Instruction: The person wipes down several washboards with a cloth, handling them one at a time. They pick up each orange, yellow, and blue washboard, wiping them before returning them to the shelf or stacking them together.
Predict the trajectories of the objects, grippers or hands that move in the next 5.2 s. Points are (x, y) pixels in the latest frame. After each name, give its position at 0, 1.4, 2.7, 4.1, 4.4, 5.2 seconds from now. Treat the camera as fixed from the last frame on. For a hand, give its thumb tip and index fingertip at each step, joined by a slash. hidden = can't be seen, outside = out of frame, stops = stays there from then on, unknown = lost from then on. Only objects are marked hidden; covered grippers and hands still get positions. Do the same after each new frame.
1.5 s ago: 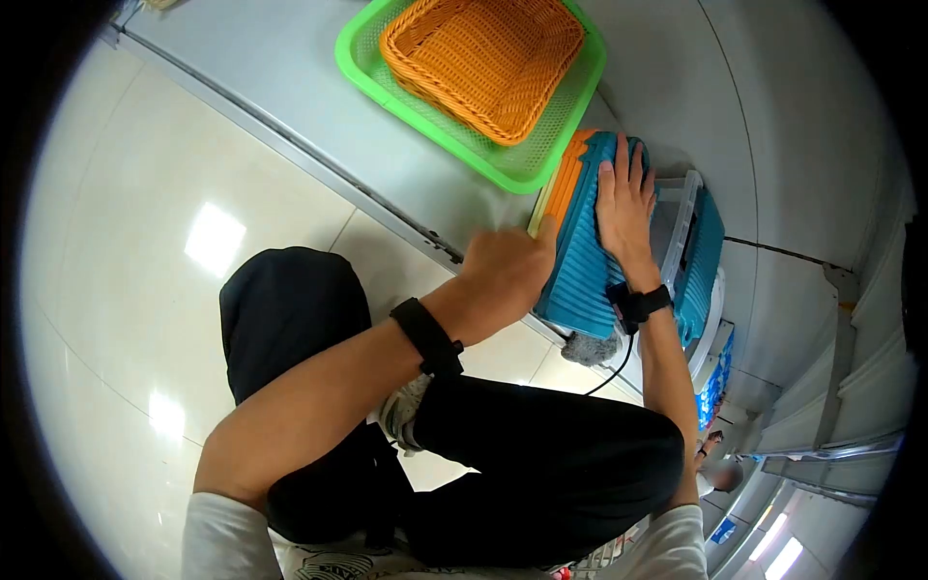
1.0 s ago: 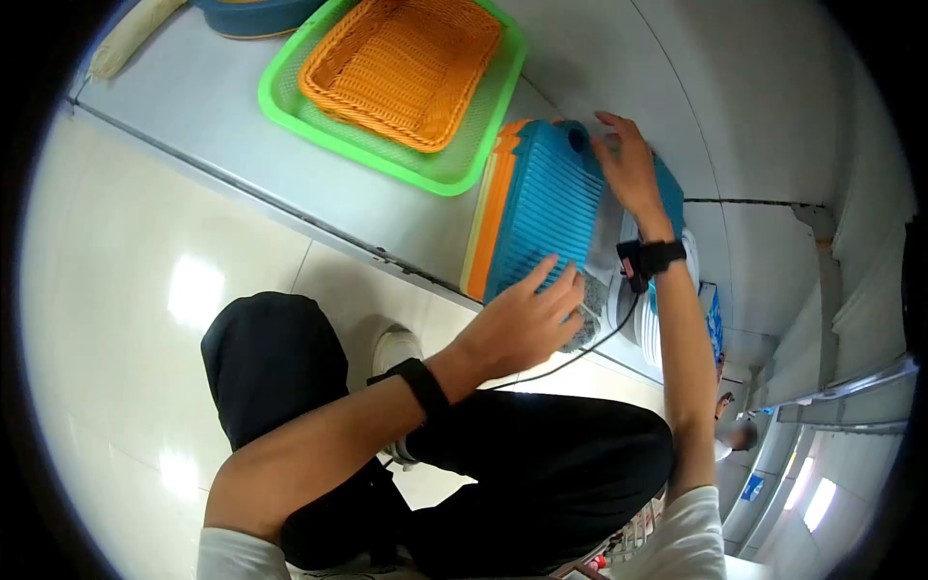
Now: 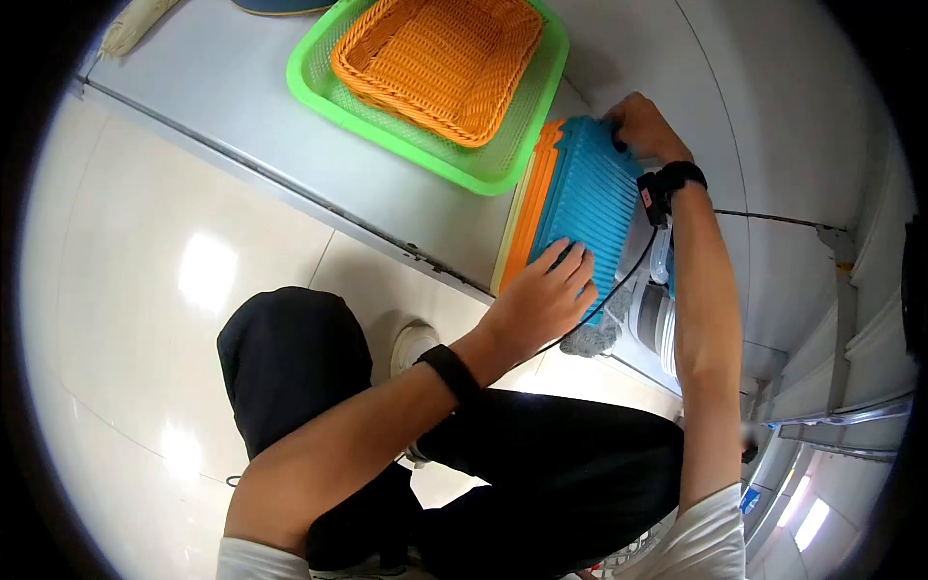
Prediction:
blue plastic washboard: (709, 230) (709, 230) (709, 230) (757, 275) (829, 259) (810, 463)
stack of blue, orange and yellow washboards: (577, 212) (577, 214) (604, 204) stops
left hand: (572, 299)/(582, 278) (563, 289)/(592, 263) (559, 265)/(589, 239) (585, 282)/(597, 247) (564, 178)/(591, 233) (633, 299)/(624, 270)
right hand: (621, 132)/(604, 117) (611, 126)/(589, 112) (636, 136)/(633, 107) (735, 294)/(747, 269) (776, 311)/(781, 300) (675, 245)/(667, 228)

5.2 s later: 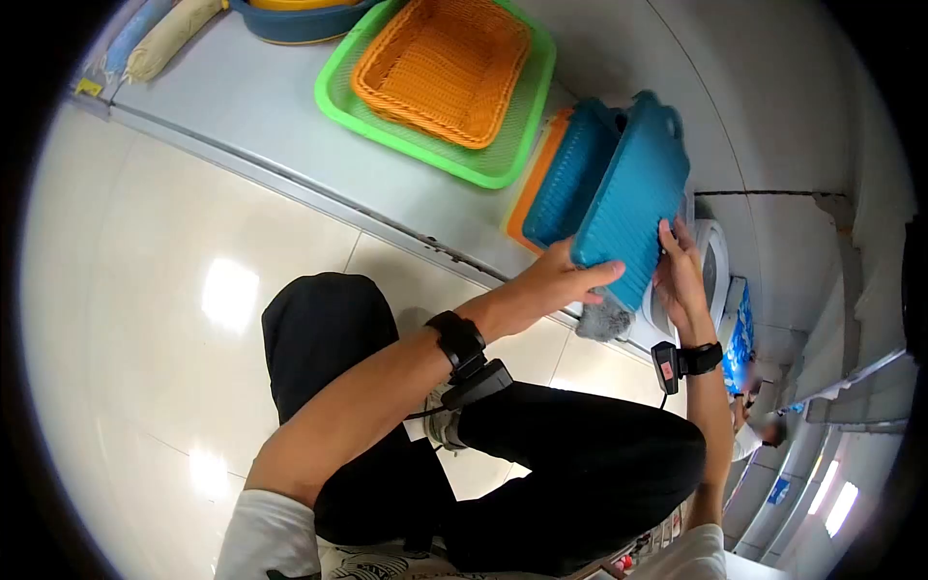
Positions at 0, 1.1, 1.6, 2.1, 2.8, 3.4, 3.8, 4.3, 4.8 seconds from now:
blue plastic washboard: (635, 200) (616, 185) (617, 186) (612, 178) (614, 187) (623, 204) (613, 191) (592, 182) (578, 187)
stack of blue, orange and yellow washboards: (563, 174) (563, 174) (563, 174) (565, 148) (556, 162) (564, 170) (556, 160) (541, 161) (537, 164)
left hand: (625, 261)/(619, 243) (557, 225)/(537, 199) (556, 226)/(535, 202) (558, 226)/(535, 198) (556, 251)/(534, 207) (542, 250)/(535, 202) (554, 255)/(539, 205) (551, 267)/(521, 209) (546, 258)/(512, 217)
right hand: (665, 217)/(661, 206) (613, 225)/(616, 249) (618, 187)/(645, 165) (616, 177)/(626, 110) (616, 157)/(627, 105) (591, 288)/(614, 264) (589, 283)/(603, 288) (641, 119)/(642, 106) (631, 116)/(628, 105)

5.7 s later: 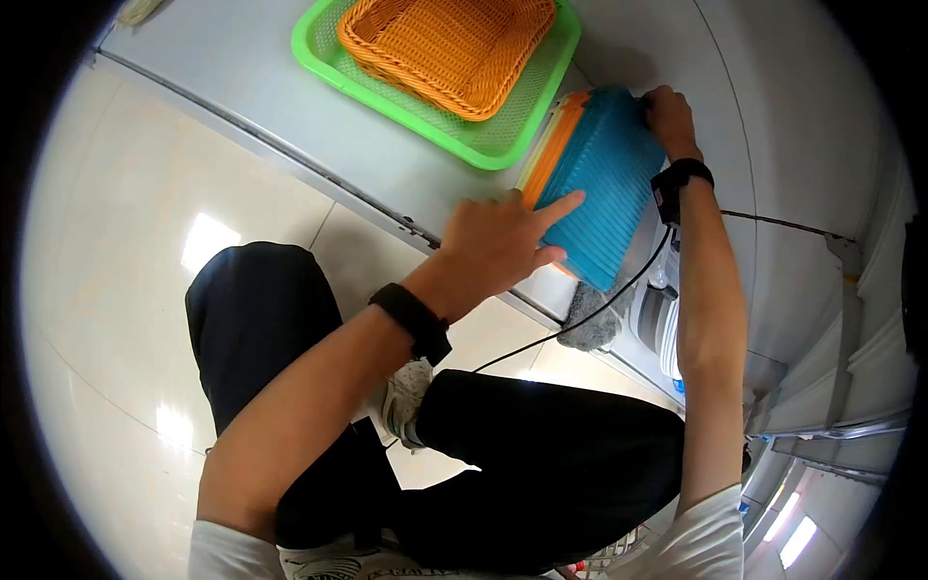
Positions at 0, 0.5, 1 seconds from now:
blue plastic washboard: (602, 186) (600, 168) (604, 161)
left hand: (561, 251)/(574, 189) (564, 223)/(570, 162) (570, 230)/(597, 186)
right hand: (644, 108)/(649, 95) (651, 93)/(650, 84) (666, 124)/(665, 109)

